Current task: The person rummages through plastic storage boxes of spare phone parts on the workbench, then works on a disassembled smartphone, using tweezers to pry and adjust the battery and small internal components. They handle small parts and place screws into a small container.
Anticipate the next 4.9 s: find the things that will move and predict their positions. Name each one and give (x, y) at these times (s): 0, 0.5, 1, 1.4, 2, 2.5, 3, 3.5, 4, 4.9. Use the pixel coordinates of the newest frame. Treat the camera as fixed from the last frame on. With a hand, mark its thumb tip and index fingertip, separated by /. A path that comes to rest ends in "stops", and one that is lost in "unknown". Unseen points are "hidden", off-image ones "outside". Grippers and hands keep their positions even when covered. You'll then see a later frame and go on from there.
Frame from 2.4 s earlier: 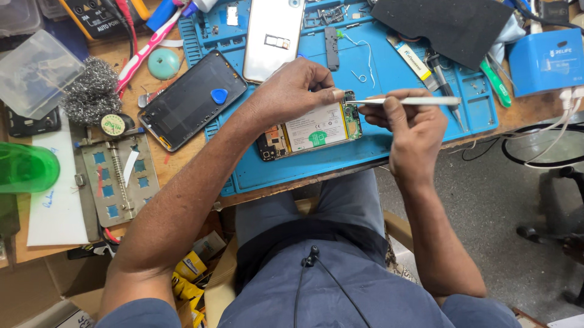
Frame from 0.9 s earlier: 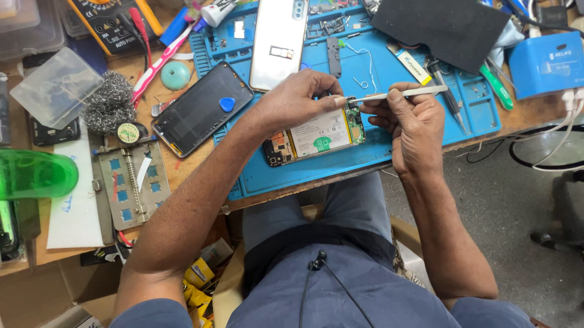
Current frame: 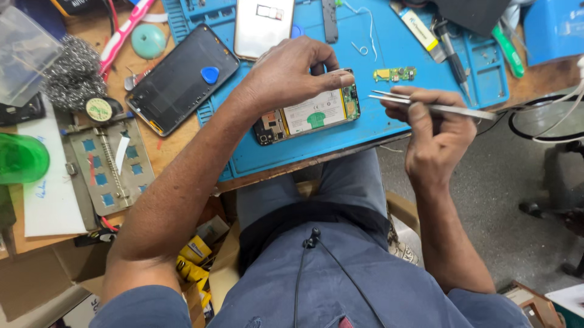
metal tweezers: (433, 107) (403, 142) (404, 138) (409, 125) (410, 117) (397, 121) (420, 118) (386, 101) (464, 118) (411, 95)
left hand: (347, 83)/(328, 79) (342, 83)/(325, 78) (340, 84)/(325, 79) (340, 84)/(324, 79) (344, 78)/(331, 73) (346, 71)/(337, 72) (344, 62)/(338, 69) (341, 63)/(331, 66) (339, 66)/(331, 70) (343, 69)/(333, 71)
right hand: (417, 101)/(414, 98) (385, 135)/(387, 126) (384, 135)/(390, 127) (390, 121)/(396, 115) (398, 116)/(402, 115) (393, 124)/(397, 109) (429, 116)/(420, 111) (354, 111)/(368, 94) (453, 97)/(412, 98) (380, 94)/(385, 90)

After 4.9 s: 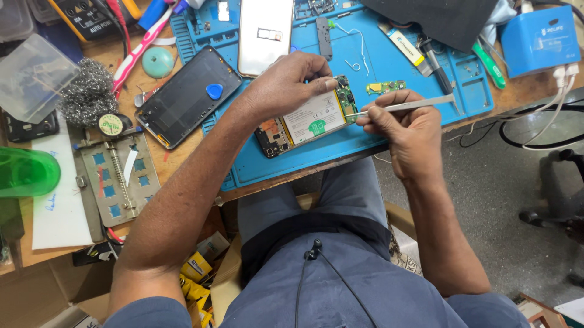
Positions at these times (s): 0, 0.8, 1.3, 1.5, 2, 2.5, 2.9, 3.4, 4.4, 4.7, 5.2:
metal tweezers: (403, 107) (444, 101) (467, 98) (476, 96) (513, 87) (446, 152) (419, 144) (389, 136) (384, 136) (373, 133) (374, 134)
disassembled phone with exposed battery: (306, 119) (320, 117) (342, 122) (386, 129) stops
small green circuit board: (347, 100) (358, 125) stops
small green and yellow circuit board: (386, 87) (386, 87) (396, 88) (557, 35) (462, 68) (462, 43) (493, 47) outside outside outside outside
left hand: (339, 85)/(329, 87) (322, 88)/(302, 81) (322, 77)/(313, 60) (319, 71)/(317, 50) (423, 67)/(449, 32) (417, 70)/(427, 46) (438, 78)/(447, 54) (527, 16)/outside outside (577, 32)/outside outside
right hand: (374, 107)/(379, 103) (412, 85)/(410, 74) (408, 94)/(414, 83) (525, 52)/(518, 53) (462, 79)/(459, 71) (428, 115)/(464, 87) (422, 110)/(466, 80) (379, 114)/(394, 96) (378, 112)/(387, 107) (367, 117)/(372, 107) (371, 115)/(376, 106)

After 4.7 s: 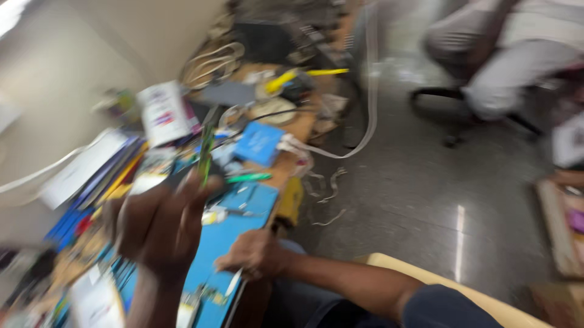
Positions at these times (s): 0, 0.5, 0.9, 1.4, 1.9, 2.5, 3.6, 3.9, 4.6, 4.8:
metal tweezers: (234, 282) (233, 283) (240, 280) (232, 252) (225, 226) stops
disassembled phone with exposed battery: outside outside outside outside outside outside (114, 302) (97, 319) (84, 325) (84, 325)
small green circuit board: (212, 294) (212, 294) (212, 294) (212, 294) (205, 292) (190, 275) outside (57, 322) (128, 298) (133, 295)
small green and yellow circuit board: (206, 150) (190, 137) (175, 124) hidden hidden hidden hidden hidden hidden hidden
left hand: (208, 186)/(193, 183) (193, 161)/(173, 152) (190, 132)/(157, 106) (178, 284)/(143, 260) (200, 324)/(155, 305) (178, 264)/(188, 265) outside (40, 319)/(53, 317) (121, 284)/(133, 285) (127, 281)/(139, 285)
right hand: (227, 271)/(219, 265) (225, 268)/(219, 264) (226, 262)/(225, 257) (235, 243)/(215, 230) (220, 295)/(209, 274) (204, 270)/(195, 246) (152, 290)/(111, 272) (121, 287)/(92, 278) (154, 284)/(143, 281) (154, 285)/(147, 281)

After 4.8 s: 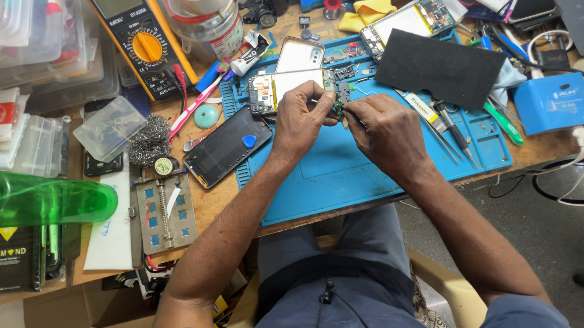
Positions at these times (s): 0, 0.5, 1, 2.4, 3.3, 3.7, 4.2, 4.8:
left hand: (333, 92)/(333, 104) (334, 90)/(338, 97) (328, 87)/(329, 98) (343, 102)/(342, 97) (346, 106)/(345, 100) stops
right hand: (348, 118)/(349, 110) (357, 99)/(356, 103) (351, 127)/(357, 119) (353, 102)/(354, 93) (354, 102)/(355, 96) (353, 100)/(353, 92) (351, 100)/(354, 94) (353, 104)/(353, 97)

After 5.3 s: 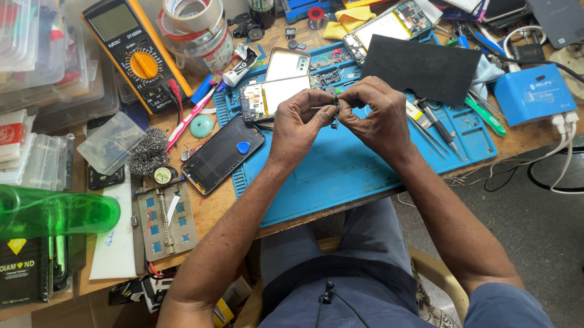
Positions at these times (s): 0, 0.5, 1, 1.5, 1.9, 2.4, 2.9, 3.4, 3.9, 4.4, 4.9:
small green circuit board: (336, 109) (335, 108) (338, 111) (337, 111) (307, 91) (329, 113) (339, 114) stops
green and white toothbrush: (485, 115) (485, 115) (485, 115) (485, 115) (485, 115) (485, 115) (468, 112) (494, 114) (529, 123) (431, 145) (366, 127)
black rectangular sheet: (421, 70) (421, 70) (421, 70) (421, 70) (421, 70) (421, 70) (421, 70) (435, 77) (447, 88) (420, 100) (420, 100)
left hand: (335, 109)/(335, 102) (335, 109)/(334, 100) (333, 106)/(337, 100) (330, 103)/(335, 97) (298, 84)/(304, 70) (327, 111)/(326, 93) (336, 121)/(336, 91) (333, 110)/(336, 93) (338, 117)/(338, 91) (341, 126)/(339, 96) (341, 126)/(341, 93)
right hand: (342, 101)/(344, 98) (341, 102)/(340, 97) (347, 101)/(350, 103) (347, 101)/(347, 101) (345, 109)/(345, 104) (499, 104)/(496, 92) (471, 120)/(472, 97) (515, 121)/(507, 105) (549, 119)/(543, 124) (450, 168)/(438, 141) (392, 152)/(374, 125)

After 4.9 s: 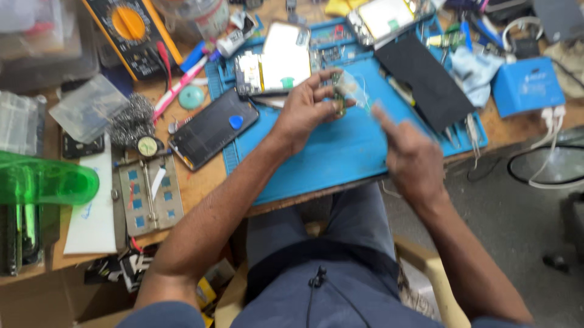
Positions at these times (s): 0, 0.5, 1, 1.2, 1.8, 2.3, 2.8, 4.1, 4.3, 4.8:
small green circuit board: (339, 96) (339, 96) (338, 99) (339, 88) (315, 95) (297, 83) (303, 85) (330, 145) (328, 147) (326, 141)
green and white toothbrush: (367, 106) (378, 85) (370, 101) (409, 76) (327, 98) (328, 119) (389, 85) (429, 62) stops
left hand: (339, 107)/(340, 73) (338, 107)/(342, 84) (338, 106)/(342, 79) (331, 98)/(335, 66) (281, 63)/(326, 64) (277, 59)/(306, 78) (277, 54)/(304, 70) (312, 154)/(315, 140) (307, 153)/(312, 134) unknown
right hand: (387, 136)/(373, 107) (396, 119)/(382, 92) (406, 111)/(392, 83) (420, 103)/(414, 74) (355, 129)/(338, 99) (354, 140)/(337, 111) (407, 122)/(396, 89) (348, 142)/(344, 133) (347, 137)/(344, 127) (348, 130)/(347, 111)

